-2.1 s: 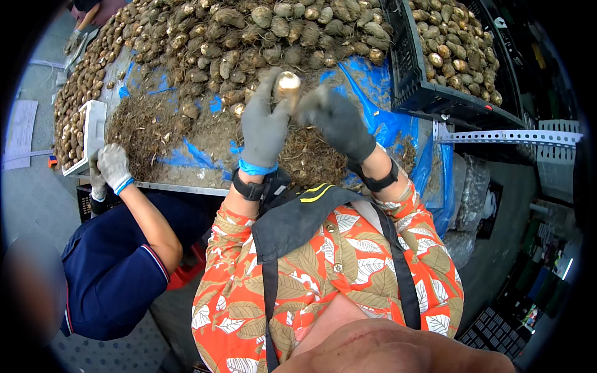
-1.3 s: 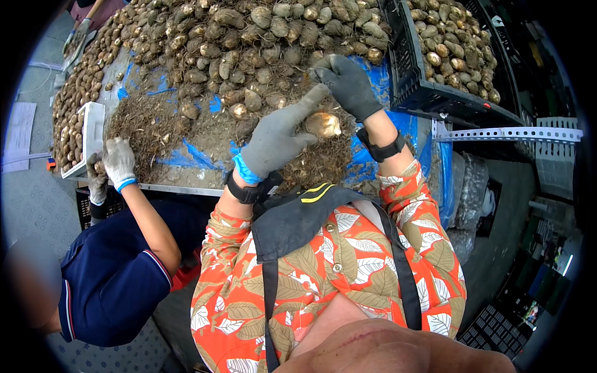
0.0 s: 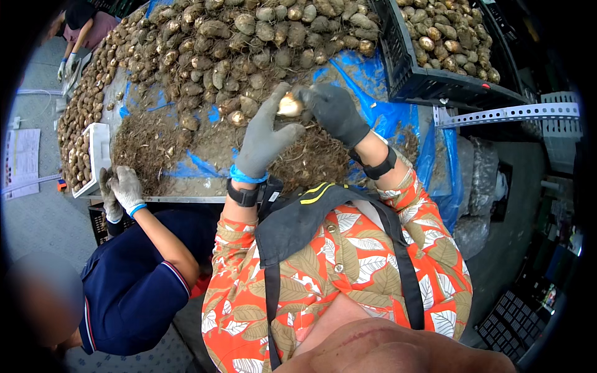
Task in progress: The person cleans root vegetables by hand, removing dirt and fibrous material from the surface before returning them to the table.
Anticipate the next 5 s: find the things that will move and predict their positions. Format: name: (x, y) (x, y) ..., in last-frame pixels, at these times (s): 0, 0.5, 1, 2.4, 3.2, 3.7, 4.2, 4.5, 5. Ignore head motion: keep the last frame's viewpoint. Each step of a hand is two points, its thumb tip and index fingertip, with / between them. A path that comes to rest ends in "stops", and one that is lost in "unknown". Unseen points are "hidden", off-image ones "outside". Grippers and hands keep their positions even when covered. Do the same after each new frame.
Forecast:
taro root with a white cut end: (290, 105) (288, 98) (285, 113) (281, 102) (293, 116) (292, 108) (296, 117) (296, 119) (291, 102)
left hand: (292, 121)/(288, 90) (284, 110)/(277, 86) (289, 118)/(277, 87) (273, 116)/(281, 93) (277, 113)/(293, 104) (287, 110)/(292, 98) (294, 127)/(294, 110) (300, 127)/(280, 86) (289, 112)/(280, 88)
right hand: (302, 110)/(295, 99) (307, 100)/(307, 109) (326, 92)/(312, 87) (329, 81)/(320, 84) (297, 112)/(284, 92) (309, 113)/(305, 115) (314, 105)/(303, 86) (300, 110)/(293, 106) (312, 113)/(309, 107)

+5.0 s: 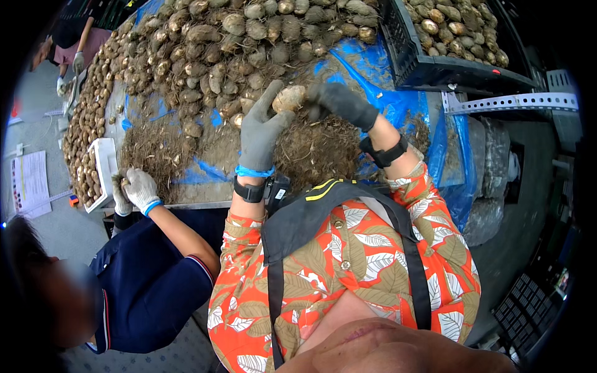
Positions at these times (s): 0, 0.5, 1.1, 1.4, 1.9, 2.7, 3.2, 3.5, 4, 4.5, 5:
taro root with a round white end: (367, 35) (367, 35) (367, 35) (357, 48) (305, 97) (280, 125) (332, 152) (316, 155) (293, 155) (286, 119) (284, 105)
left hand: (288, 110)/(277, 86) (285, 119)/(281, 93) (141, 100)/(146, 86) (289, 95)/(290, 82) (312, 105)/(296, 72) (285, 122)/(282, 94) (326, 153)/(306, 93) (318, 155)/(293, 92) (297, 156)/(281, 91) (298, 124)/(289, 85) (292, 107)/(290, 76)
right hand: (313, 108)/(309, 101) (307, 112)/(308, 108) (361, 46)/(376, 35) (351, 59)/(355, 53) (318, 102)/(311, 80) (326, 129)/(317, 122) (333, 117)/(324, 114) (342, 104)/(332, 104) (327, 110)/(332, 106) (346, 133)/(336, 113) (325, 153)/(320, 149)

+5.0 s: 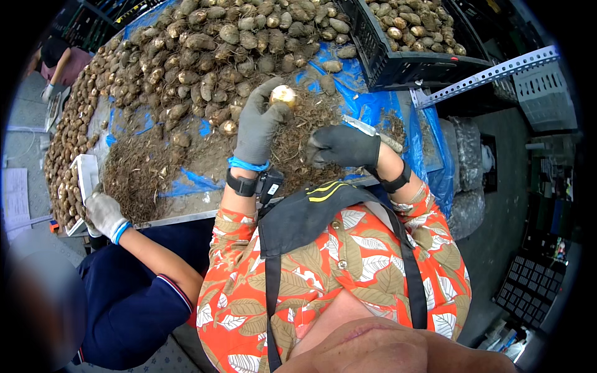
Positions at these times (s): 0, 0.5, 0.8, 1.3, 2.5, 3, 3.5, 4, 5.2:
taro root with a round white end: (283, 98) (294, 109) (294, 104) (280, 106) (252, 113) (279, 112) (278, 109) (283, 110) (287, 109)
left hand: (285, 106)/(281, 82) (281, 96)/(290, 84) (276, 93)/(293, 82) (268, 94)/(283, 85) (219, 101)/(251, 80) (276, 106)/(282, 93) (263, 100)/(274, 86) (274, 107)/(270, 90) (292, 120)/(261, 85)
right hand: (316, 150)/(311, 148) (308, 104)/(307, 94) (317, 100)/(313, 91) (320, 135)/(318, 130) (291, 137)/(293, 131) (287, 126)/(297, 121) (285, 122)/(281, 101) (293, 94)/(286, 86) (300, 80)/(292, 80)

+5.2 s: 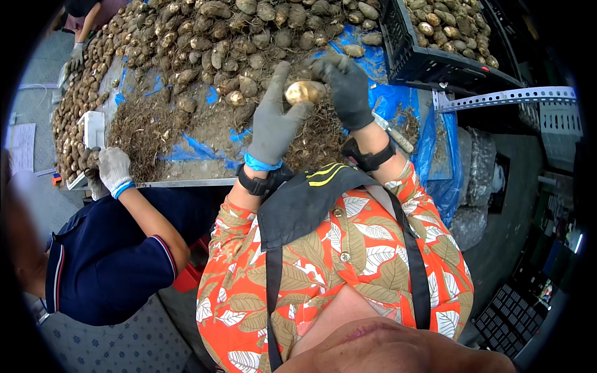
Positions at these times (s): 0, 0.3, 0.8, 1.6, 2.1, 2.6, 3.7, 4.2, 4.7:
taro root with a round white end: (304, 92) (300, 96) (294, 91) (290, 98) hidden hidden hidden hidden hidden
oblong brown taro root: (353, 50) (353, 50) (353, 50) (353, 50) (353, 50) (367, 51) (305, 93) (304, 100) (299, 89)
left hand: (307, 104)/(280, 63) (306, 107)/(275, 59) (296, 104)/(283, 60) (288, 112)/(289, 78) (89, 129)/(88, 113) (290, 89)/(293, 77) (299, 105)/(287, 68) (293, 107)/(284, 71) (293, 103)/(279, 66)
right hand: (323, 65)/(314, 63) (319, 75)/(312, 72) (337, 74)/(327, 65) (313, 80)/(309, 70) (354, 103)/(353, 101) (364, 62)/(363, 45) (317, 125)/(312, 122) (319, 98)/(315, 92) (321, 89)/(313, 71)

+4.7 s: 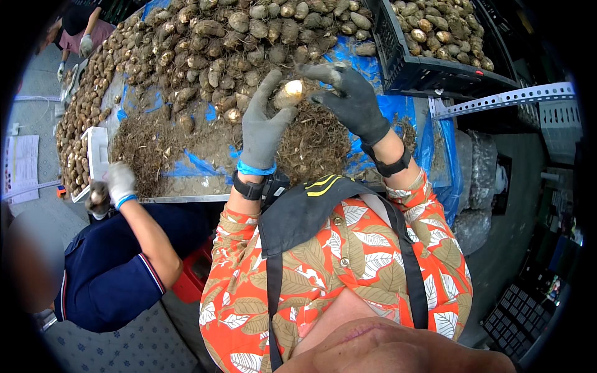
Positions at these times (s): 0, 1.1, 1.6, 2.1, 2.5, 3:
oblong brown taro root: (290, 94) (288, 100) (290, 99) (277, 101) (284, 103) (278, 102)
left hand: (289, 109)/(275, 74) (286, 108)/(281, 82) (287, 106)/(283, 82) (268, 105)/(273, 84) (280, 109)/(277, 89) (282, 110)/(262, 78)
right hand: (315, 94)/(307, 77) (304, 102)/(306, 99) (299, 116)/(300, 101) (287, 114)/(281, 86) (317, 88)/(306, 82) (310, 91)/(299, 88)

